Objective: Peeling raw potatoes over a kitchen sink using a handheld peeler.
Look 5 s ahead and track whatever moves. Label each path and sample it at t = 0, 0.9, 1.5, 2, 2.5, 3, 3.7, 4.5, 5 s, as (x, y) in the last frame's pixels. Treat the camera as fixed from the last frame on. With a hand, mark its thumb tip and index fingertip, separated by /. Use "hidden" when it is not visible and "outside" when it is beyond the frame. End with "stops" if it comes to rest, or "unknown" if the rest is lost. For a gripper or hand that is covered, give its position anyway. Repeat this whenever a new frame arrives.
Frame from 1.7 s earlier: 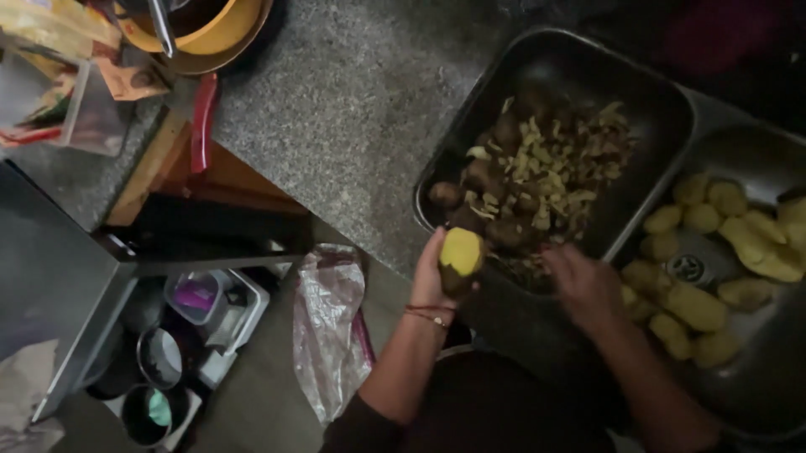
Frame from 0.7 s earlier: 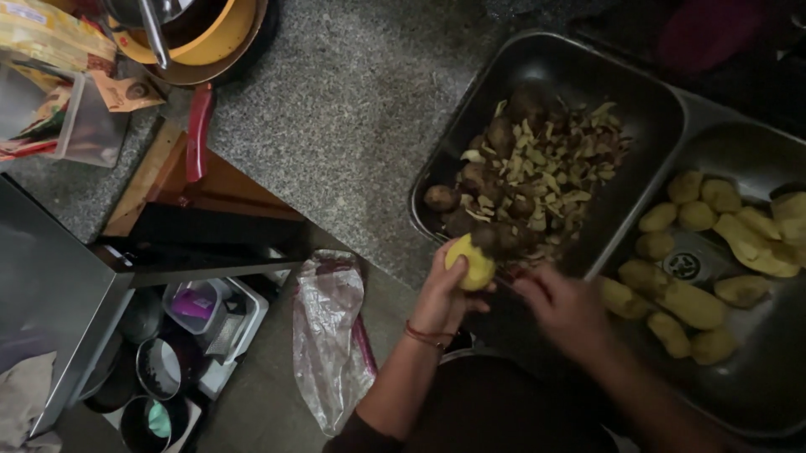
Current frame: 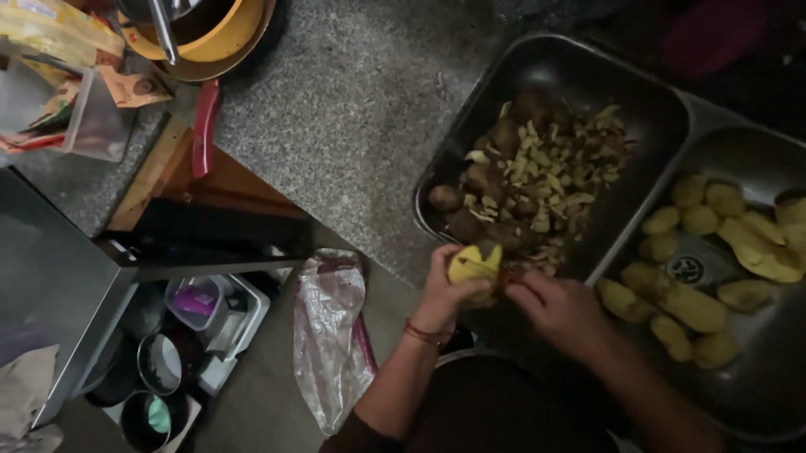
red handheld peeler: (505, 276) (564, 251) (511, 269) (556, 250) (555, 247) (554, 243) (515, 277) (565, 233) (566, 238)
left hand: (483, 281)/(462, 246) (492, 288)/(488, 254) (494, 290)/(486, 258) (495, 283)/(477, 244) (500, 292)/(485, 247) (501, 287)/(478, 243) (512, 297)/(490, 251) (505, 296)/(478, 246) (495, 280)/(482, 248)
right hand: (512, 294)/(519, 293) (568, 258)/(596, 266) (521, 284)/(530, 281) (555, 261)/(588, 270) (541, 249)/(549, 255) (557, 241)/(563, 256) (521, 294)/(530, 290) (560, 238)/(573, 244) (565, 253)/(593, 255)

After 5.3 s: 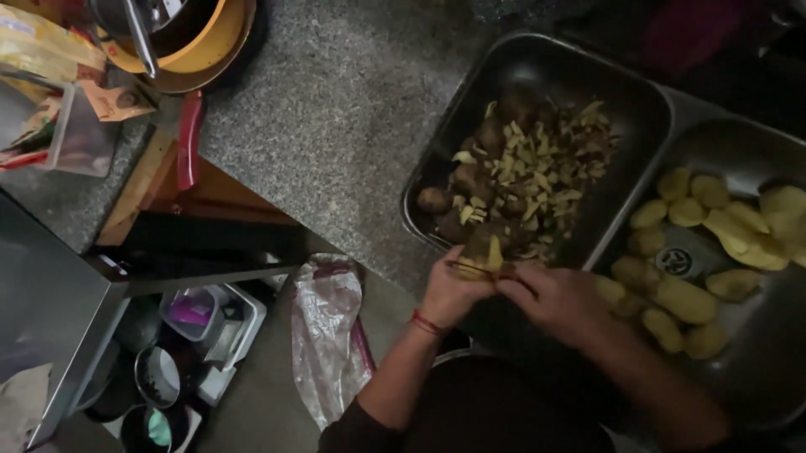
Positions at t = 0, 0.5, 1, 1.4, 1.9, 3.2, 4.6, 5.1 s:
small oval potato: (480, 258) (481, 262) (477, 262) (481, 266) (483, 268) (482, 270) (330, 303) (306, 335)
red handheld peeler: (496, 273) (509, 258) (555, 247) (513, 276) (562, 231) (564, 238) hidden hidden
left hand: (496, 282)/(486, 251) (495, 287)/(484, 254) (479, 290)/(484, 244) (495, 300)/(500, 258) (498, 297)/(490, 250) (496, 297)/(478, 245) (357, 301)/(317, 295) (329, 336)/(289, 328)
right hand: (503, 286)/(509, 278) (526, 274)/(517, 263) (563, 259)/(568, 254) (513, 288)/(520, 281) (563, 239)/(570, 248) (569, 254)/(566, 241) unknown

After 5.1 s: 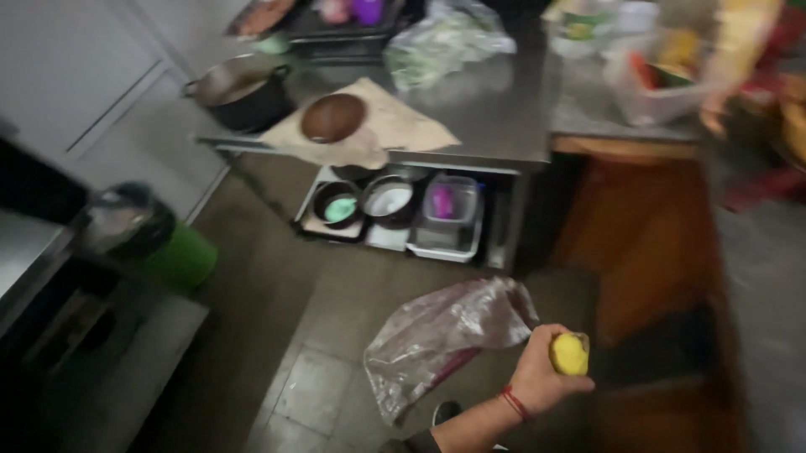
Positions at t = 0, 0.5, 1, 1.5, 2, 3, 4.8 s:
small oval potato: (569, 354) (413, 310) (344, 336) (348, 351) (471, 228) outside outside
small kitchen knife: (334, 118) (334, 118) (334, 118) (342, 69) (509, 129) outside hidden
left hand: (588, 382)/(562, 333) (425, 308)/(402, 283) (357, 312)/(328, 303) (360, 324)/(328, 317) (472, 205)/(451, 174) outside outside

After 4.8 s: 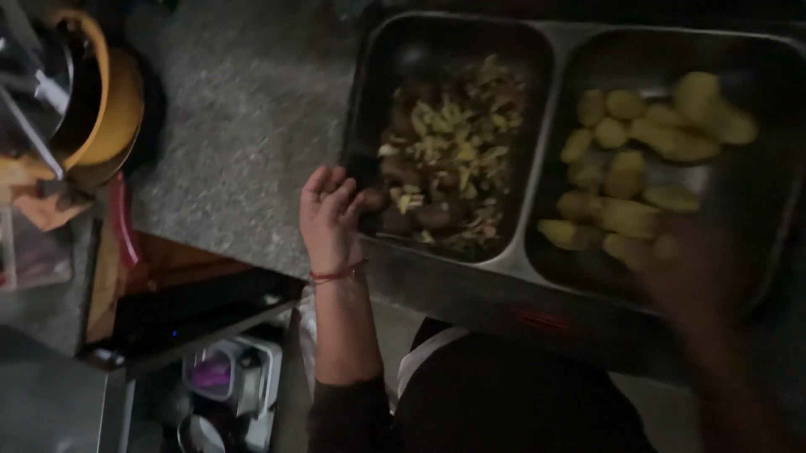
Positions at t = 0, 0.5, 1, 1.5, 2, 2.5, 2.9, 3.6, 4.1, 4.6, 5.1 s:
large elongated brown potato: (438, 215) (438, 215) (445, 173) (419, 192) (413, 200) (408, 206) (406, 215) (411, 222) (408, 236) (410, 241) (412, 209)
red handheld peeler: (544, 322) (527, 299) (542, 201) (476, 205) (448, 219) (446, 198) (461, 187) (459, 207) (462, 209) (468, 192) (439, 241)
left hand: (340, 188)/(326, 168) (386, 211)/(371, 185) (443, 180)/(437, 167) (395, 193)/(405, 173) (380, 186)/(411, 176) (378, 194)/(404, 183) (379, 201)/(404, 191) (387, 214)/(397, 198) (386, 215)/(398, 213) (383, 211)/(397, 215) (379, 208)/(396, 192)
right hand: (639, 248)/(653, 238) (538, 316)/(541, 295) (527, 216)/(546, 202) (459, 211)/(472, 192) (437, 223)/(440, 214) (442, 194)/(454, 197) (451, 192)/(458, 193) (461, 202)/(463, 207) (455, 213)/(462, 219) (462, 203)/(473, 206) (430, 246)/(439, 237)

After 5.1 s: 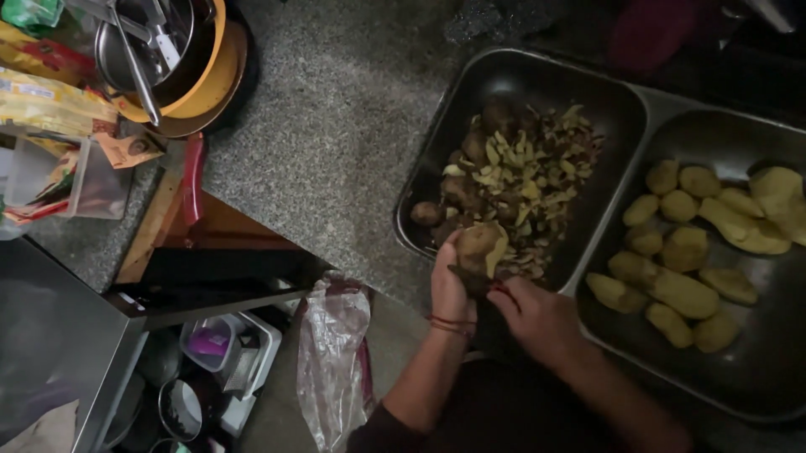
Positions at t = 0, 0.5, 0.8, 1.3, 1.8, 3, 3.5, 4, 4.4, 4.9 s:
large elongated brown potato: (480, 253) (473, 264) (463, 265) (475, 266) (469, 267) (469, 266) (467, 259) (464, 257) (468, 266) (472, 271)
red handheld peeler: (496, 288) (502, 262) (533, 254) (501, 272) (510, 262) (487, 290) (495, 266) (496, 261) (528, 250) (537, 244)
left hand: (446, 244)/(463, 229) (439, 248)/(456, 236) (436, 250)/(459, 238) (446, 246)/(472, 238) (442, 248)/(471, 240) (443, 249)/(465, 238) (441, 250)/(457, 236) (441, 256)/(452, 240) (444, 256)/(471, 250) (496, 296)/(464, 248)
right hand: (493, 295)/(503, 288) (512, 256)/(520, 257) (529, 252)/(531, 261) (501, 279)/(516, 275) (509, 271)/(525, 272) (495, 289)/(505, 287) (501, 277)/(501, 267) (515, 273)/(505, 257) (525, 254)/(542, 264) (536, 274)/(531, 259)

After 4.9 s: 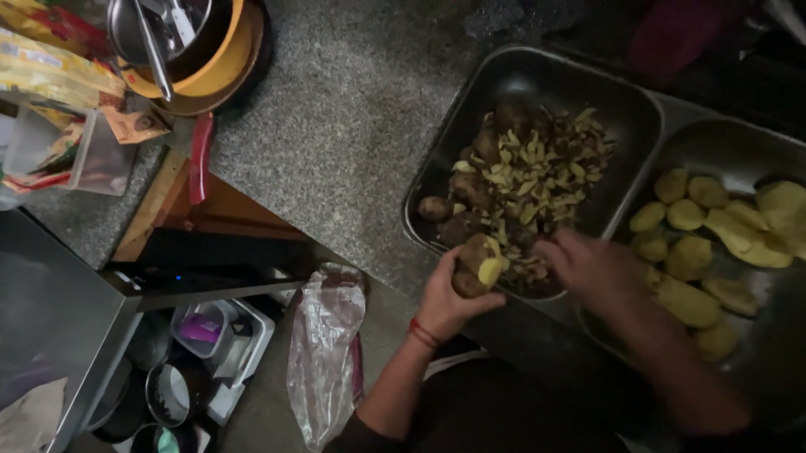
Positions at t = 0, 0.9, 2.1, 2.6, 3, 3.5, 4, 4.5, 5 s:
large elongated brown potato: (477, 266) (479, 281) (504, 258) (487, 247) (477, 254) (466, 266) (473, 256) stops
red handheld peeler: (544, 242) (542, 244) (555, 249) (529, 257) (522, 252) (536, 248) (502, 268) (517, 252) (521, 251)
left hand: (500, 292)/(470, 242) (489, 312)/(475, 252) (497, 288)/(488, 240) (487, 258)/(473, 245) (483, 276)/(464, 254) (477, 287)/(451, 257) (487, 275)/(457, 254) (481, 280)/(453, 257) (483, 283)/(452, 257)
right hand: (541, 272)/(537, 256) (543, 273)/(542, 259) (529, 259)/(523, 239) (527, 262)/(534, 256) (522, 256)/(525, 262) (528, 252)/(524, 255) (502, 273)/(518, 272) (520, 258)/(522, 251) (528, 260)/(522, 254)

